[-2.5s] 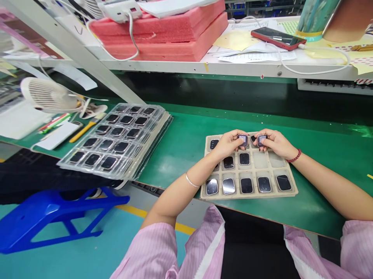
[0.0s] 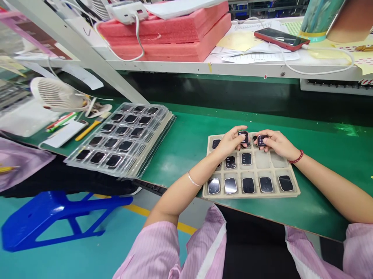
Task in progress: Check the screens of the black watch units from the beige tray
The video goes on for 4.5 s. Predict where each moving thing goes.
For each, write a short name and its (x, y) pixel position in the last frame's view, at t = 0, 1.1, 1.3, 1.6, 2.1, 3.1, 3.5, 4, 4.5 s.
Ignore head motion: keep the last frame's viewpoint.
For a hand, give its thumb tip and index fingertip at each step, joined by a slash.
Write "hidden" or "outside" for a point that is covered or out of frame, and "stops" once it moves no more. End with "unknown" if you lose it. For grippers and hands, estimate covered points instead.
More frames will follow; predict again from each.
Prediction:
left hand: (247, 137)/(247, 129) (247, 140)/(250, 136) (247, 141)/(252, 136) (247, 142)/(254, 138) (245, 144)/(251, 135) (247, 144)/(249, 135) (248, 144)/(249, 134) (246, 145)/(249, 134) (245, 146)/(249, 133)

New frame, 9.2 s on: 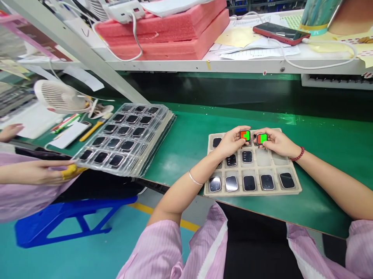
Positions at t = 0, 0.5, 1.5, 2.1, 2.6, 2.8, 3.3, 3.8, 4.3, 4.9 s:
black square watch unit: (262, 139) (264, 140) (266, 139) (264, 138) (261, 139) (262, 137) (267, 128) (266, 128) (265, 137) (264, 139)
left hand: (247, 142)/(250, 129) (249, 142)/(251, 131) (248, 137)/(253, 131) (246, 143)/(251, 130) (248, 143)/(250, 130) (248, 144)/(249, 127) (243, 127)/(251, 131) (246, 132)/(248, 129) (249, 142)/(252, 130) (249, 143)/(253, 132)
right hand: (261, 145)/(253, 136) (260, 146)/(256, 139) (260, 142)/(258, 139) (264, 145)/(257, 137) (263, 144)/(254, 135) (262, 145)/(255, 132) (269, 125)/(258, 130) (268, 133)/(261, 127) (260, 145)/(258, 136) (259, 145)/(258, 138)

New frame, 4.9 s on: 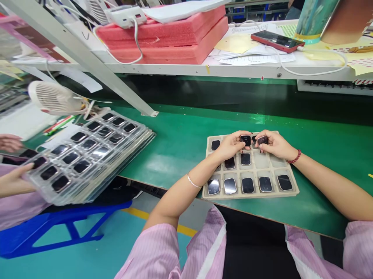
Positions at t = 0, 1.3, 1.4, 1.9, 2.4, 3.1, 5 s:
black square watch unit: (245, 140) (245, 141) (246, 140) (245, 139) (257, 174) (240, 142) (230, 153)
black square watch unit: (263, 141) (263, 142) (264, 141) (263, 142) (273, 159) hidden (313, 157)
left hand: (248, 145)/(252, 134) (249, 144)/(252, 136) (248, 145)/(252, 135) (248, 147)/(251, 133) (237, 201)/(276, 166) (247, 159)/(249, 130) (232, 172)/(244, 139)

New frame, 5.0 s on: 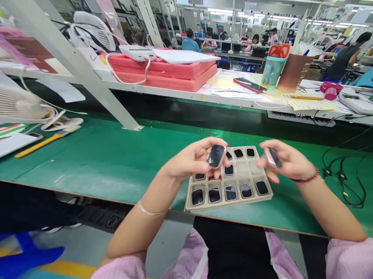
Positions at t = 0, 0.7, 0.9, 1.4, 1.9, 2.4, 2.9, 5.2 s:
black square watch unit: (216, 156) (226, 151) (226, 152) (228, 150) (230, 153) (229, 154) (229, 153) (249, 167)
black square watch unit: (273, 157) (237, 149) (237, 150) (235, 148) (236, 151) (237, 152) (235, 151) hidden
black square watch unit: (214, 195) (214, 195) (214, 195) (214, 195) (214, 195) (214, 195) (214, 195) (244, 159)
left hand: (219, 167)/(227, 147) (229, 157)/(230, 149) (228, 157)/(230, 149) (229, 150)/(230, 143) stops
right hand: (265, 164)/(251, 147) (237, 155)/(233, 146) (237, 156)/(233, 147) (237, 151)/(233, 143) (235, 155)/(233, 148) (235, 157)/(232, 149) (235, 155)/(232, 147) (241, 158)/(247, 155)

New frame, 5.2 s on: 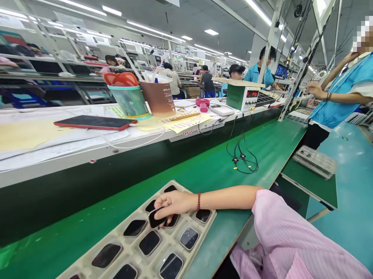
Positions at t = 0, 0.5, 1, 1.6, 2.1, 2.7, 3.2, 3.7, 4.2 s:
black square watch unit: hidden hidden hidden (124, 227) (124, 236) (124, 239) (124, 237) (124, 238) (119, 238)
black square watch unit: (157, 218) (147, 200) (145, 209) (149, 210) (152, 213) (153, 216) stops
right hand: (148, 225)/(157, 210) (147, 204)/(134, 196) (145, 217)/(137, 207) (147, 214)/(138, 208) (147, 216)/(143, 216) (145, 222)/(144, 219) (144, 224)/(144, 221) (144, 225)/(144, 220) (154, 221)/(141, 219)

